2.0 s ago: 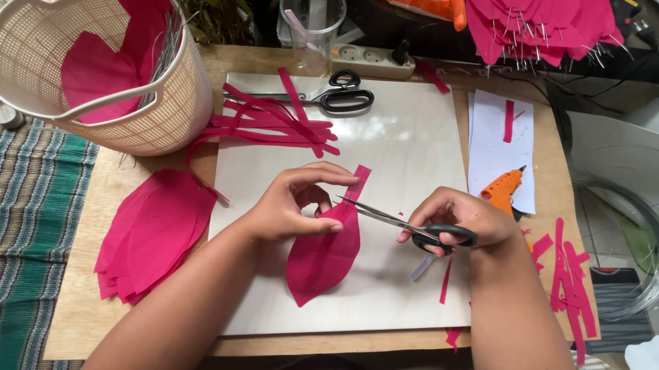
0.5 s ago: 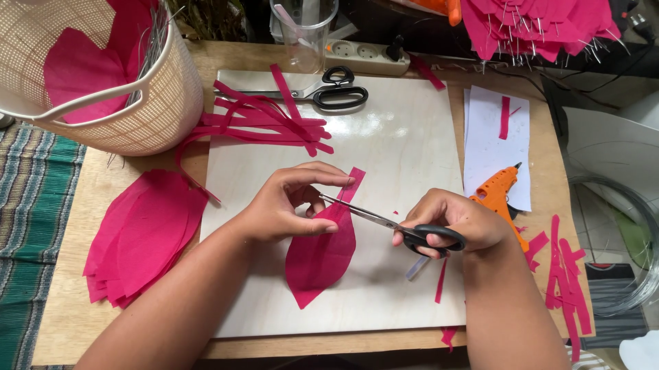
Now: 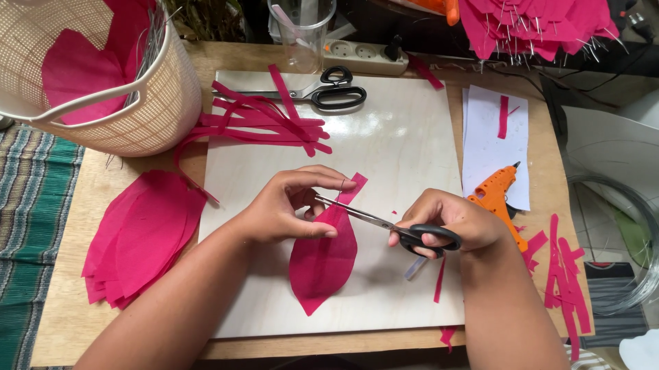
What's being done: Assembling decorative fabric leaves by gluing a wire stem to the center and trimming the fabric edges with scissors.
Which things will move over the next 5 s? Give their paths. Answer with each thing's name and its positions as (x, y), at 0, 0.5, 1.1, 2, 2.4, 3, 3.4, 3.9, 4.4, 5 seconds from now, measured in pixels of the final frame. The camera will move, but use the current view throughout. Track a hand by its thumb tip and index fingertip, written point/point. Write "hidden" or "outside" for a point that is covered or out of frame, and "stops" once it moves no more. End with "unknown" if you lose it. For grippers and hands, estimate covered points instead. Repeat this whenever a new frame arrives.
small black-handled scissors: (393, 226) (404, 214) (389, 182) (373, 171) stops
pink fabric leaf with wire stem: (322, 260) (316, 255) (313, 272) (310, 281) (313, 278) (310, 280) (312, 282) (304, 287) (578, 18) outside
short pink fabric strip: (352, 189) (347, 170) (362, 205) (369, 216) (434, 165) hidden hidden hidden hidden hidden
left hand: (339, 235)/(350, 184) (334, 229)/(341, 166) (343, 248)/(361, 194) (344, 258)/(368, 213) (342, 251)/(364, 200) (343, 250)/(365, 206) (341, 254)/(366, 207) (338, 262)/(367, 200) (308, 170)/(352, 166) (335, 198)/(355, 185)
right hand: (422, 242)/(384, 239) (427, 235)/(394, 219) (399, 205)/(402, 179) (385, 201)/(369, 198) (447, 165)/(443, 157) (614, 262)/(598, 245) (511, 247)/(512, 226) (374, 225)/(373, 226) (586, 59)/(582, 75) (478, 52)/(488, 48)

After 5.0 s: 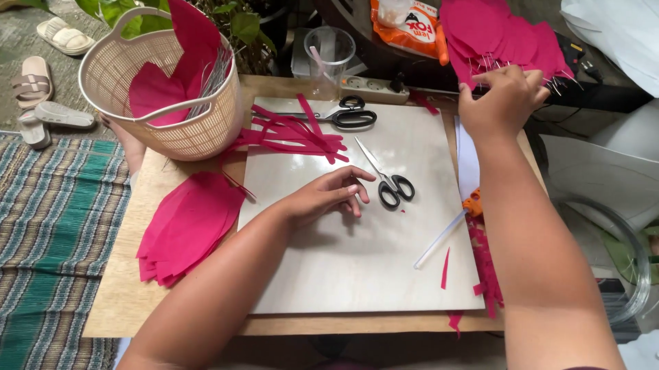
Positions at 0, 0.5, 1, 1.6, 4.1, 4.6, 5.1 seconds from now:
left hand: (358, 189)/(372, 182) (374, 250)/(378, 231) (172, 44)/(156, 65) (193, 108)/(196, 104) (307, 175)/(333, 168) outside outside
right hand: (466, 83)/(473, 80) (422, 224)/(424, 211) (409, 274)/(408, 254) (410, 269)/(408, 255) (599, 304)/(605, 293) (581, 321)/(588, 306) (559, 357)/(566, 336)

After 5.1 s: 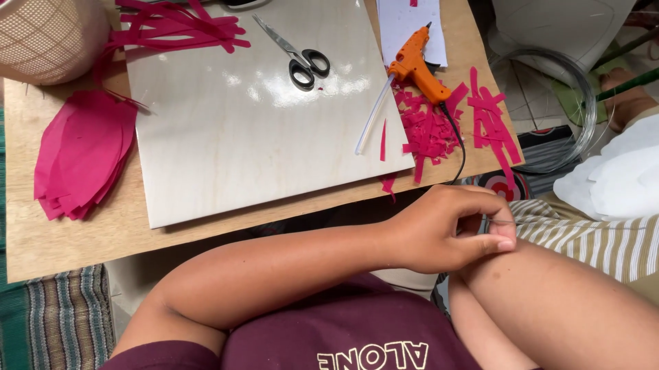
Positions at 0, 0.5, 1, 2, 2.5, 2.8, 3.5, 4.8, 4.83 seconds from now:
thin metal wire: (486, 224) (392, 132) (303, 130) (235, 137) (212, 127) (209, 133) (195, 132) (204, 136) (205, 136)
left hand: (514, 242)/(508, 238) (390, 128)/(394, 136) (289, 108)/(308, 141) (127, 88)/(160, 127) (92, 91)/(130, 127) (87, 97)/(125, 133) (55, 103)/(96, 139) (68, 105)/(111, 145) (70, 106)/(113, 145)
right hand: (475, 185)/(482, 164) (397, 202)/(400, 172) (354, 180)/(349, 182) (304, 153)/(292, 155) (286, 150)/(287, 135) (280, 140)/(286, 141) (266, 135)/(265, 136) (268, 139)/(261, 136) (267, 139)/(259, 138)

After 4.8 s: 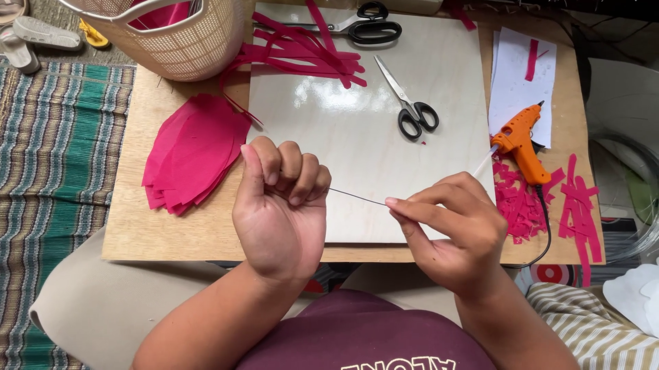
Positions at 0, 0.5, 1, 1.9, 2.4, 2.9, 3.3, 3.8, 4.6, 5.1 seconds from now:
thin metal wire: (348, 193) (347, 193) (350, 200) (355, 211) (355, 209) (365, 188) (376, 194) stops
left hand: (247, 145)/(270, 186) (253, 147)/(274, 186) (257, 149)/(277, 189) (281, 161)/(298, 202) (280, 160)/(296, 199) (319, 140)/(349, 148) (348, 168)/(348, 157) (363, 187)/(350, 176) (357, 175)/(361, 155) (356, 174)/(362, 149)
right hand: (394, 203)/(391, 203) (391, 203)/(389, 205) (395, 218)/(387, 213) (379, 230)/(372, 223) (375, 222)/(366, 214) (397, 209)/(387, 200) (405, 215)/(394, 206) (404, 223)/(390, 216) stops

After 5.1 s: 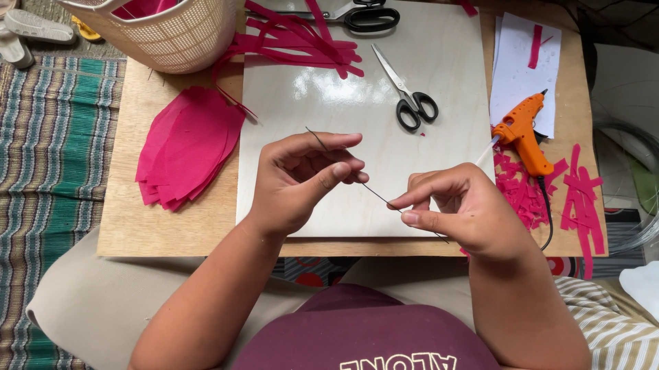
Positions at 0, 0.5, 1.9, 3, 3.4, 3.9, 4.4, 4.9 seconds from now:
thin metal wire: (373, 191) (372, 195) (392, 171) (459, 147) (454, 147) (456, 152) (457, 158) (454, 166)
plain pink fabric leaf cutout: hidden hidden hidden (189, 137) (191, 140) (157, 117) (52, 160) (294, 171)
left hand: (350, 168)/(356, 142) (344, 169)/(353, 155) (287, 133)/(309, 119) unknown
right hand: (401, 216)/(388, 208) (401, 220)/(388, 211) (431, 204)/(416, 168) (501, 159)/(496, 144) (498, 161)/(491, 145) (498, 163)/(492, 148) (502, 169)/(496, 153) (490, 170)/(490, 157)

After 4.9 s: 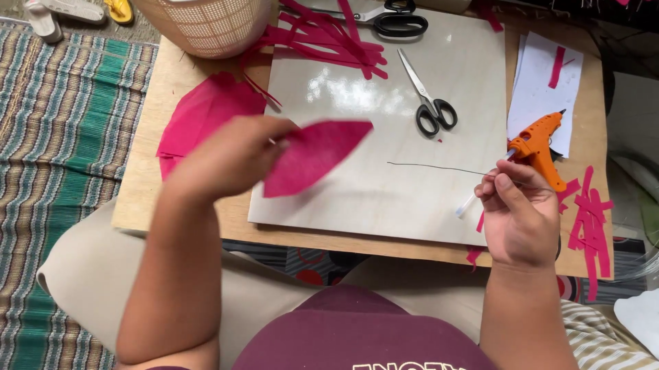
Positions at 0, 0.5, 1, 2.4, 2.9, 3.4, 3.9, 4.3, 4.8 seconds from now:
thin metal wire: (465, 171) (460, 156) (395, 166) (379, 172) (377, 174) (371, 174) (362, 172) stops
plain pink fabric leaf cutout: (312, 156) (345, 141) (364, 153) (360, 140) (360, 139) stops
left hand: (283, 146)/(298, 134) (356, 186)/(361, 155) (353, 195)/(354, 172) (346, 195)/(351, 157) (355, 200)/(353, 154) (353, 192)/(354, 159) (351, 182)/(350, 159) (349, 174)/(344, 157) (350, 174)/(347, 156)
right hand: (500, 177)/(501, 165) (489, 171)/(502, 176) (409, 182)/(423, 183) (406, 191)/(404, 194) (402, 197)/(400, 198) (395, 193)/(391, 189) (385, 198)/(375, 190) (376, 202)/(372, 189) (376, 199)/(373, 184)

